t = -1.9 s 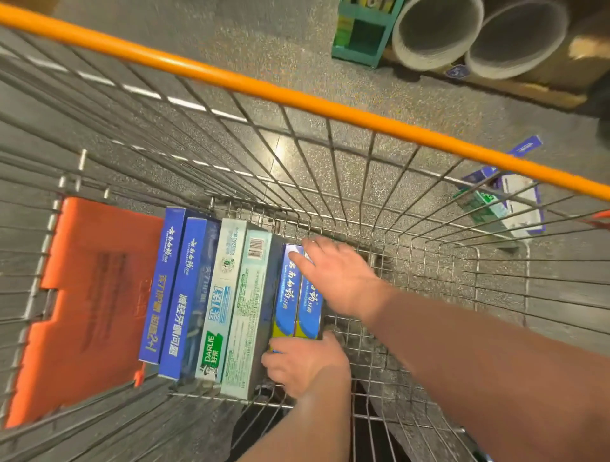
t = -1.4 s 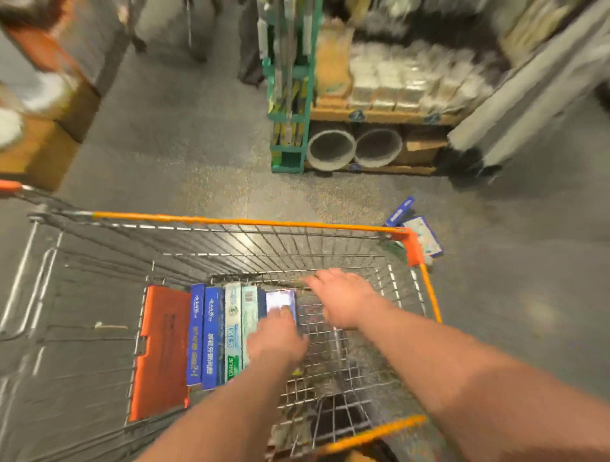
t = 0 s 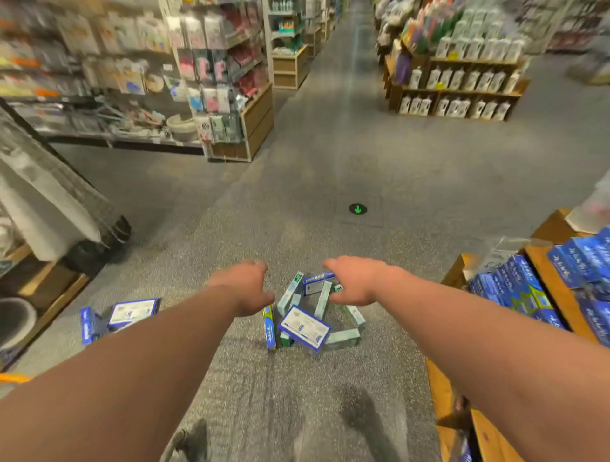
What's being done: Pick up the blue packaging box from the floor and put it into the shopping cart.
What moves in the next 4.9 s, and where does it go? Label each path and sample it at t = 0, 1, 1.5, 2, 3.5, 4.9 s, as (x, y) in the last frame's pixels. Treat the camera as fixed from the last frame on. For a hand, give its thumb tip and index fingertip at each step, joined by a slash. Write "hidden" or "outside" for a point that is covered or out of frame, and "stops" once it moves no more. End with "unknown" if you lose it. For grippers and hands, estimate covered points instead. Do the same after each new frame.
blue and yellow toothpaste box pack: (270, 328) (270, 328) (270, 328) (270, 328) (225, 292) outside
left hand: (273, 293)/(264, 269) (243, 262)/(236, 261) (257, 321)/(250, 327) (270, 329)/(261, 337) (231, 293)/(216, 302) outside
right hand: (329, 296)/(329, 267) (262, 248)/(264, 243) (256, 299)/(260, 300) (259, 314)/(261, 314) (213, 278)/(214, 276) (32, 371)/outside

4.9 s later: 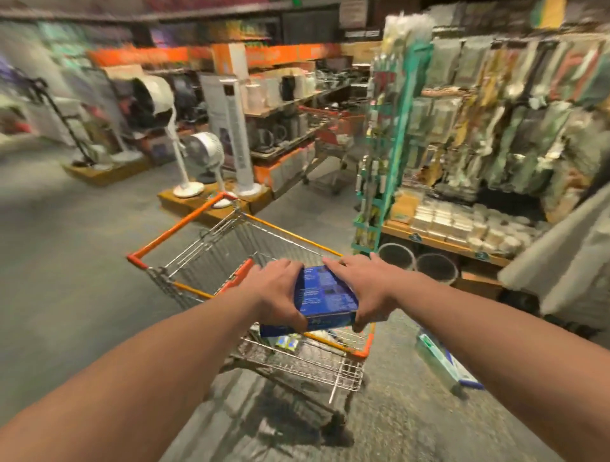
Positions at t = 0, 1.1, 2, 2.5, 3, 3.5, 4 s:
blue and yellow toothpaste box pack: (319, 300) (299, 290) (298, 319) stops
left hand: (308, 326)/(303, 276) (300, 306)/(284, 289) (307, 328)/(279, 316) (305, 326)/(284, 317) (306, 325)/(289, 321) (301, 320)/(293, 323) (302, 327)/(292, 324)
right hand: (352, 331)/(323, 254) (316, 296)/(294, 273) (314, 317)/(288, 301) (318, 312)/(300, 296) (314, 310)/(309, 299) (304, 296)/(311, 298) (304, 299)/(312, 301)

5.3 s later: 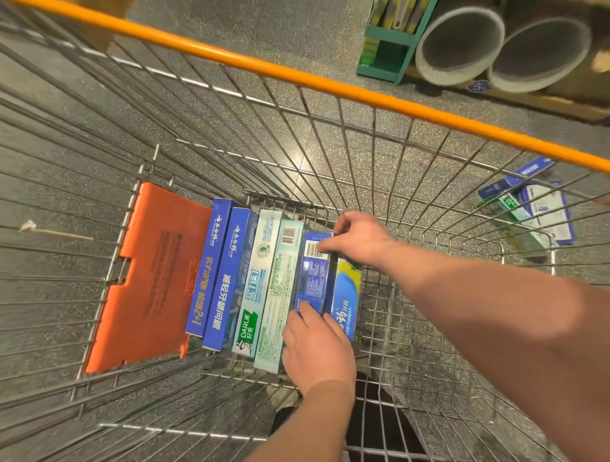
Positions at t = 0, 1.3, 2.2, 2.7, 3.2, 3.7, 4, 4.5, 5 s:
blue and yellow toothpaste box pack: (329, 288) (325, 283) (358, 418) stops
left hand: (327, 314)/(307, 305) (347, 318)/(306, 289) outside/(494, 336) unknown
right hand: (315, 249)/(334, 236) (332, 234)/(332, 227) outside unknown

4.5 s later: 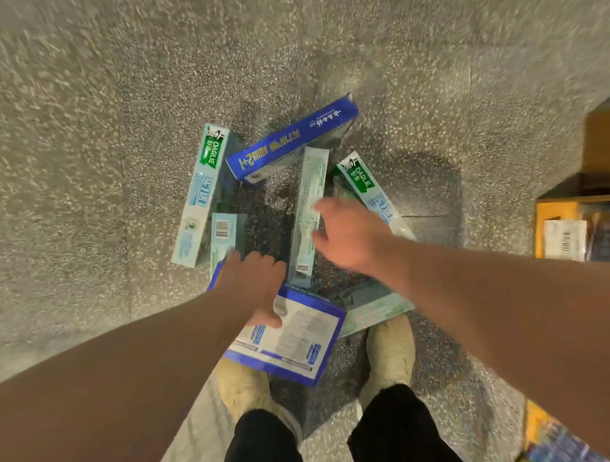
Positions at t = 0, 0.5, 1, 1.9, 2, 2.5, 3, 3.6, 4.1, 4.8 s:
blue toothpaste box with white back: (284, 331) (282, 326) (280, 234) hidden hidden hidden hidden hidden hidden hidden
blue toothpaste box with yellow lettering: (293, 140) (278, 143) (272, 139) hidden hidden hidden hidden hidden hidden hidden
left hand: (281, 326)/(276, 279) (283, 323)/(268, 289) (290, 235)/(261, 206) unknown
right hand: (316, 231)/(322, 213) (306, 150)/(291, 123) (306, 137)/(294, 117) unknown

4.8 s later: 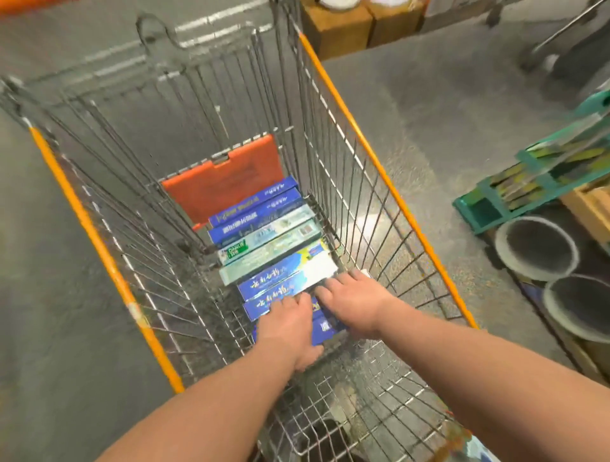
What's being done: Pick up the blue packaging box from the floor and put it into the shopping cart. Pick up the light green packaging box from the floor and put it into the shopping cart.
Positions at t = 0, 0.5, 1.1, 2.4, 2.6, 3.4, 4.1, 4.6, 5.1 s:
blue toothpaste box with white back: (319, 331) (306, 315) (307, 309) stops
blue toothpaste box with yellow lettering: (315, 307) (300, 297) stops
left hand: (326, 345)/(302, 305) (311, 326)/(286, 297) (313, 331)/(282, 291) unknown
right hand: (344, 320)/(324, 287) (327, 315)/(302, 277) (324, 321)/(315, 257) unknown

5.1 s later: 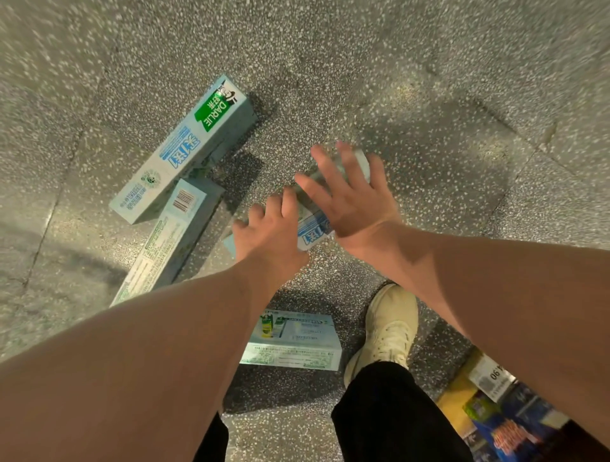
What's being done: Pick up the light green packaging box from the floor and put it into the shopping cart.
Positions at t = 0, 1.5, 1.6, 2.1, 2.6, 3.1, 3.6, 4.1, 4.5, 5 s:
light green toothpaste box with barcode: (303, 198) hidden hidden hidden hidden hidden hidden outside outside outside

